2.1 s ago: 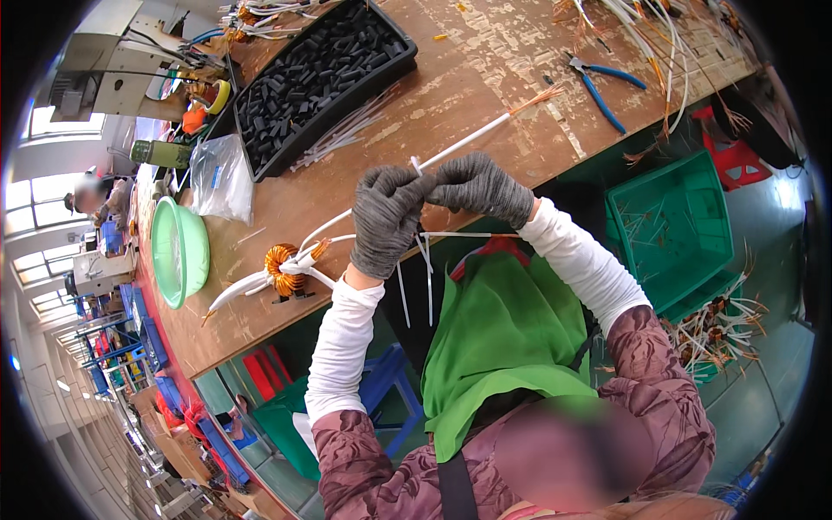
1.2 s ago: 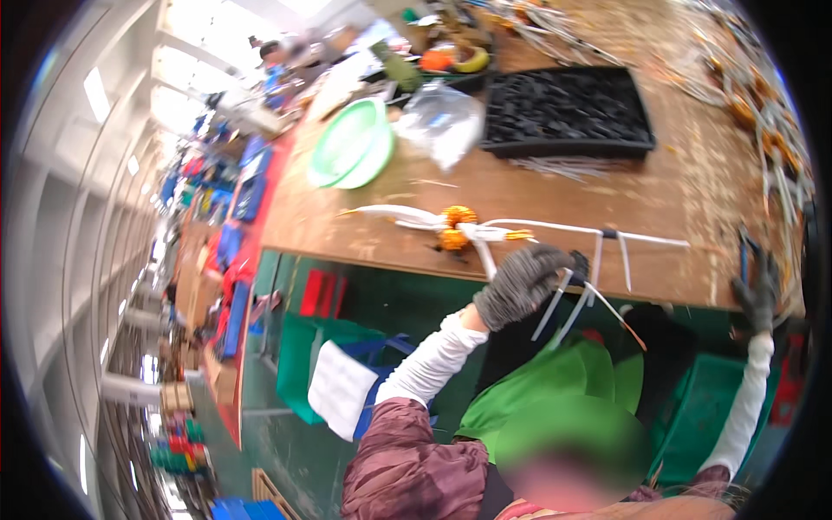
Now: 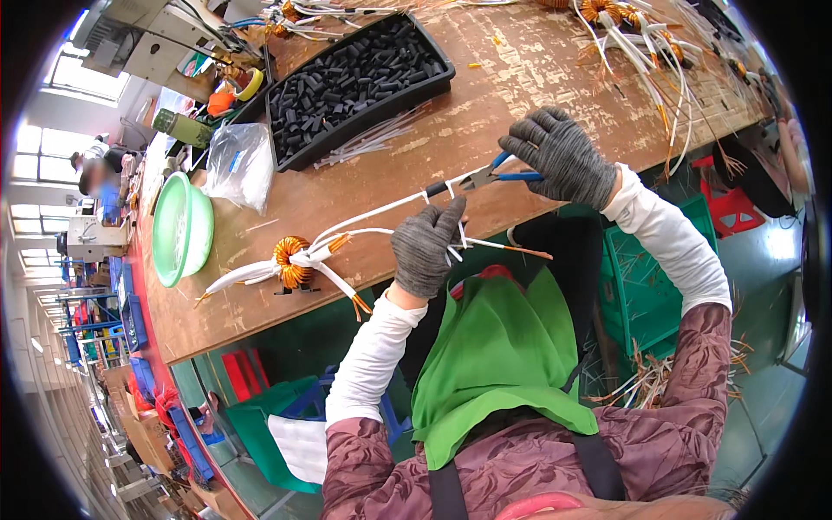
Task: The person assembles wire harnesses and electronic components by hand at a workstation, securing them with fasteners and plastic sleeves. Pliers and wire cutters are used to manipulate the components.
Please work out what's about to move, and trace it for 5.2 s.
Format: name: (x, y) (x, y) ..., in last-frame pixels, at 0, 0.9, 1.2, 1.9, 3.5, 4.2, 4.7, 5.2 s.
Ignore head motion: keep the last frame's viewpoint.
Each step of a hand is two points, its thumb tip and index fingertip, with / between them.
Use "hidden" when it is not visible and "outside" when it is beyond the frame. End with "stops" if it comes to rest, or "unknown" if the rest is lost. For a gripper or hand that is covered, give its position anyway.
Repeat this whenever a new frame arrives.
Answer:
blue-handled wire cutters: (497, 172) (478, 176) (483, 183) (455, 192) (465, 204) (448, 207) (437, 211) (469, 208)
bunch of white zip-tie offcuts: (456, 247) (445, 258) (444, 262) (438, 266) (381, 168) (384, 177) (384, 178) (370, 182)
left hand: (458, 223)/(466, 204) (456, 228)/(457, 208) (459, 227)/(460, 212) (455, 233)/(454, 223) (398, 156)/(412, 159) (387, 153)/(400, 154) (387, 153)/(399, 156) (383, 177)/(387, 163)
right hand: (533, 176)/(510, 140) (516, 179)/(489, 147) (516, 187)/(498, 158) (489, 190)/(468, 162) (502, 201)/(479, 170) (482, 207)/(456, 175) (471, 204)/(445, 178) (501, 203)/(486, 183)

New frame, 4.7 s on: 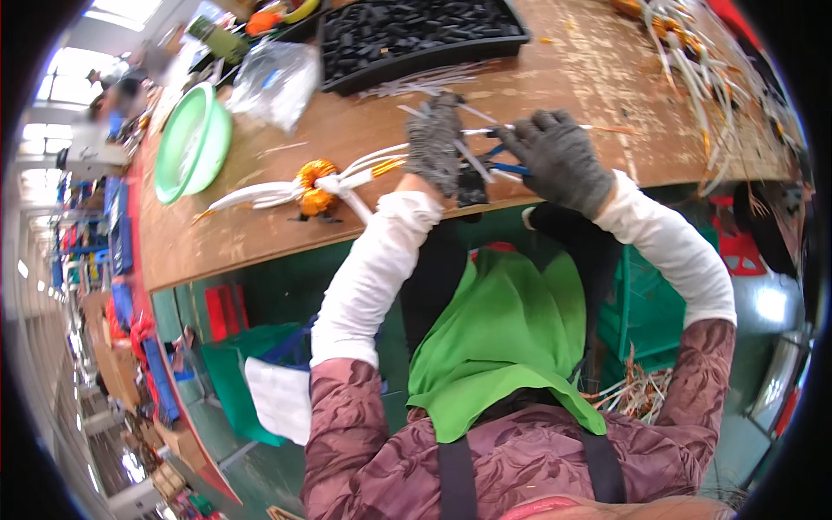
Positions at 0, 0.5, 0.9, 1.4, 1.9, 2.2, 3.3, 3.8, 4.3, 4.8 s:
copper coil with white-sleeved wires: (317, 187) (330, 186) (326, 189) (329, 184) (341, 177) (343, 199) (397, 132) (432, 134) (418, 142) (413, 149)
blue-handled wire cutters: (494, 162) (525, 167) (645, 107) (652, 115) stops
left hand: (453, 93)/(464, 99) (464, 106)/(468, 95) (179, 129)/(159, 124) (335, 241)/(342, 244) (377, 244)/(396, 240) (348, 244)/(387, 227) (397, 147)/(395, 133) (430, 157)/(414, 124) (516, 132)/(509, 119) (513, 124)/(511, 128)
right hand: (529, 165)/(511, 130) (561, 170)/(553, 146) (653, 117)/(659, 94) (369, 212)/(356, 168) (362, 196)/(362, 172) (395, 243)/(386, 227) (495, 378)/(495, 351) (544, 383)/(547, 362) (541, 266)/(550, 259) (560, 109)/(546, 116)

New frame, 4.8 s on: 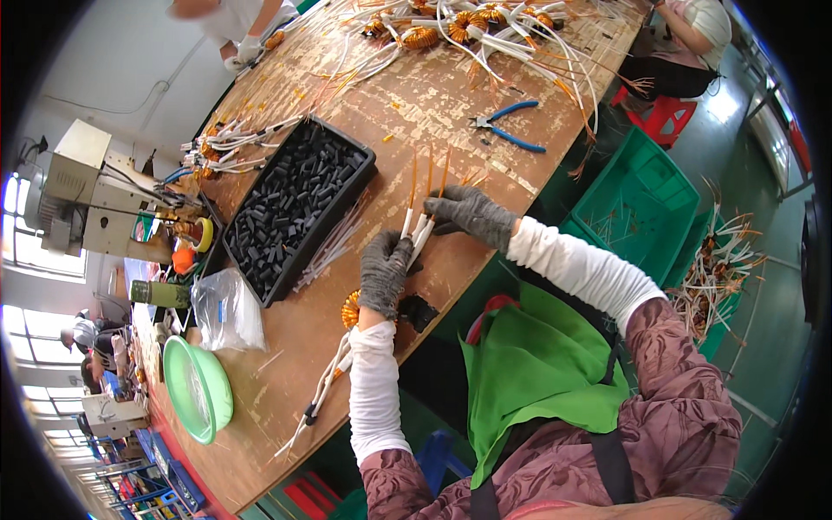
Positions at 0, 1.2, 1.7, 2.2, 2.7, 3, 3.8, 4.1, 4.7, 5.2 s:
copper coil with white-sleeved wires: (359, 309) (356, 316) (364, 314) (373, 314) (387, 316) (401, 316) (385, 315) (370, 314) stops
short black plastic sleeve: hidden hidden hidden hidden hidden hidden (272, 130) (429, 100) (472, 143) (466, 146)
left hand: (410, 238)/(412, 240) (412, 241)/(416, 251) (413, 244)/(418, 252) (423, 242)/(419, 246) (434, 240)/(428, 251) (442, 241)/(441, 247) (436, 243)/(433, 248) (425, 249)/(421, 249) stops
right hand: (432, 198)/(428, 209) (500, 163)/(496, 148) (506, 149)/(511, 144) (428, 216)/(436, 200) (325, 169)/(312, 159) (311, 201)/(286, 200) (279, 130)/(282, 130) (441, 90)/(426, 91) (480, 132)/(472, 130) (474, 133)/(472, 136)

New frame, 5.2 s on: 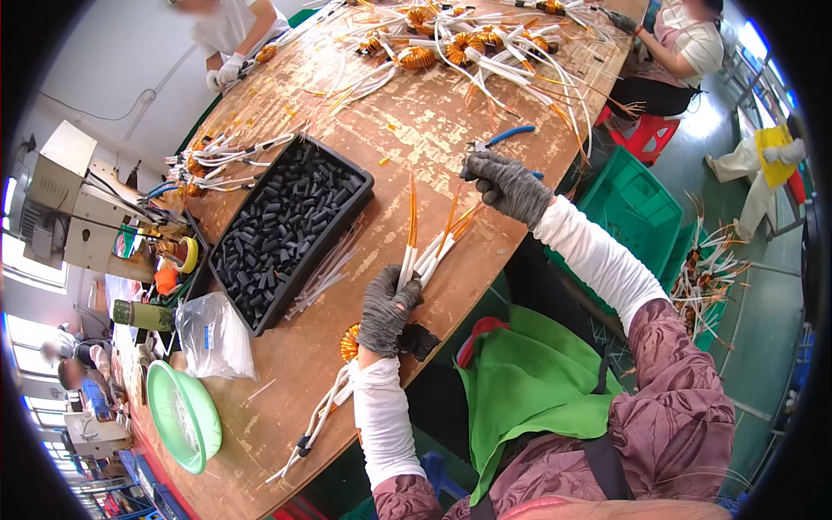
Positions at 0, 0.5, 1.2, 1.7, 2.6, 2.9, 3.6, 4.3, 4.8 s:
short black plastic sleeve: (468, 173) (451, 219) hidden hidden (411, 299) (417, 292) (401, 295) (405, 288) (409, 293)
short black plastic sleeve: hidden hidden hidden hidden (417, 146) (416, 137) (392, 187) (399, 234) (400, 252)
left hand: (421, 281)/(418, 277) (421, 284)/(419, 280) (409, 287)/(408, 279) (399, 276)/(401, 277) (400, 271)/(409, 270) (406, 265)/(415, 267) (386, 268)/(393, 267) (394, 269)/(398, 269) (426, 264)/(423, 251)
right hand: (476, 160)/(474, 162) (452, 215)/(450, 218) (418, 283)/(418, 277) (409, 307)/(409, 306) (416, 129)/(427, 149) (409, 131)/(420, 146) (396, 195)/(399, 194) (396, 244)/(405, 244) (423, 255)/(424, 250)

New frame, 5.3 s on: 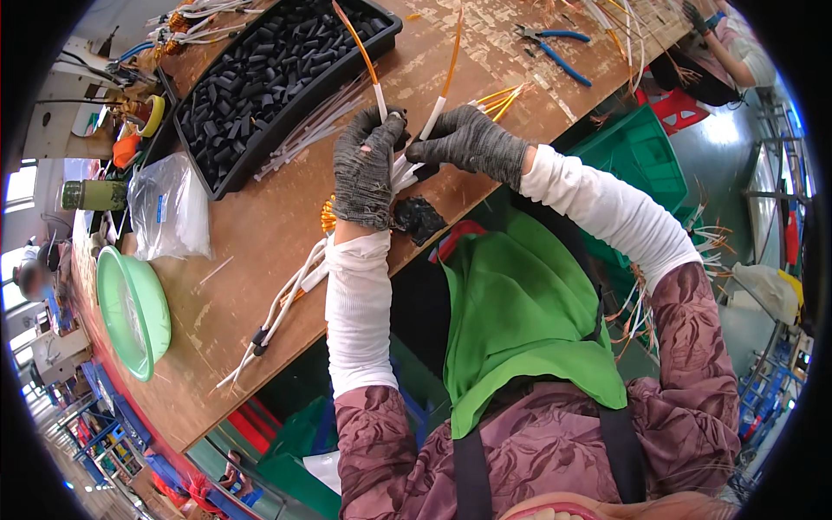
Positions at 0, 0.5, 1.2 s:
short black plastic sleeve: (418, 136) (416, 160) (422, 159)
short black plastic sleeve: hidden (436, 17) outside
left hand: (398, 119)/(402, 116) (411, 134)/(418, 131) (423, 132)/(428, 131)
right hand: (415, 150)/(417, 150) (434, 11)/(435, 33) outside

